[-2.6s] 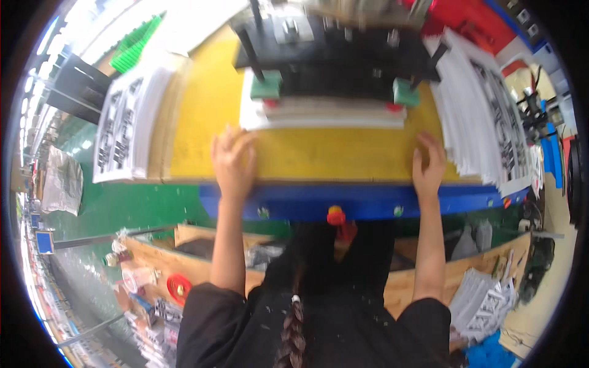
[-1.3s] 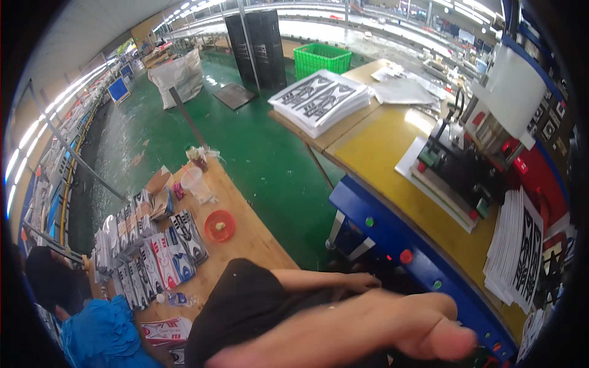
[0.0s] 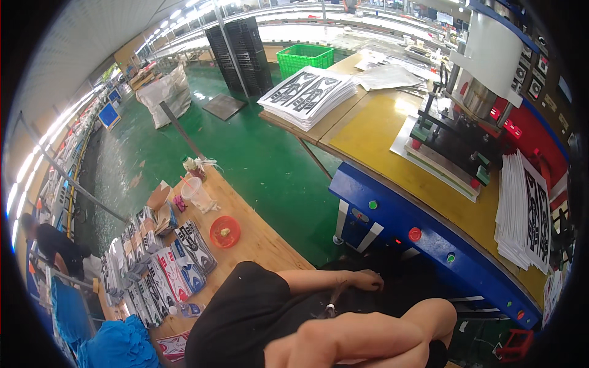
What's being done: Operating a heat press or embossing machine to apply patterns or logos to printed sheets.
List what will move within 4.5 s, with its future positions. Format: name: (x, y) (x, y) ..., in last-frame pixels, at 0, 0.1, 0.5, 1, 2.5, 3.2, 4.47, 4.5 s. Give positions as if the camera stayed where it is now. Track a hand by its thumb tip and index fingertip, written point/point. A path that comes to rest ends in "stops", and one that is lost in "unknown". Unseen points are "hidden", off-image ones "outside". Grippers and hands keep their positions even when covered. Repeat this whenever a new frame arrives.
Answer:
white sheet with black printed graphics: (431, 171) (431, 171) (431, 171) (431, 171) (433, 175) (429, 185) (401, 198) (403, 197)
left hand: (376, 289)/(379, 290) (375, 289)/(379, 291) (376, 289)/(379, 291) (374, 294)/(378, 294) (380, 287)/(383, 288) (388, 256)/(395, 266) (354, 210)/(355, 196) (354, 210)/(355, 195)
right hand: outside outside (346, 364)/outside (388, 326)/(404, 334) (467, 219)/(472, 210) (416, 236)/(416, 228) (437, 237)/(439, 225) (439, 238)/(441, 225)

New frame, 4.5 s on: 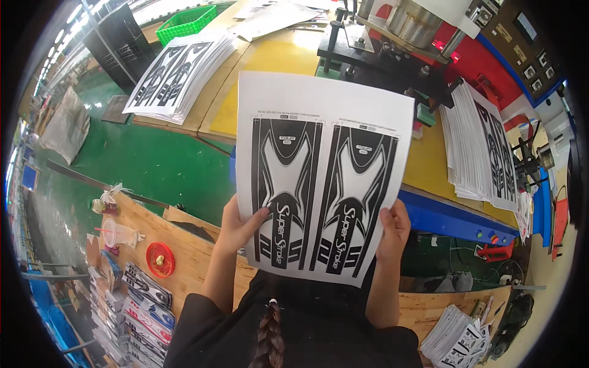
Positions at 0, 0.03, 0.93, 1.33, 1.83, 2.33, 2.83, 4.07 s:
white sheet with black printed graphics: (320, 179) (322, 179) (234, 118) (169, 80) (174, 76) (175, 73) (177, 67) (177, 67)
white sheet with black printed graphics: (495, 152) (495, 152) (495, 152) (495, 152) (495, 152) (495, 150) (484, 87) (355, 144)
left hand: (264, 210)/(260, 189) (264, 212)/(260, 190) (188, 114)/(191, 94) (172, 70)/(160, 54) (183, 93)/(181, 79) (147, 90)/(141, 82) (208, 118)/(215, 105) (263, 144)/(270, 132)
right hand: (380, 210)/(380, 194) (383, 211)/(382, 194) (384, 220)/(377, 209) (421, 212)/(415, 210) (447, 197)/(441, 190) (474, 170)/(486, 154) (462, 196)/(466, 172) (393, 185)/(394, 169)

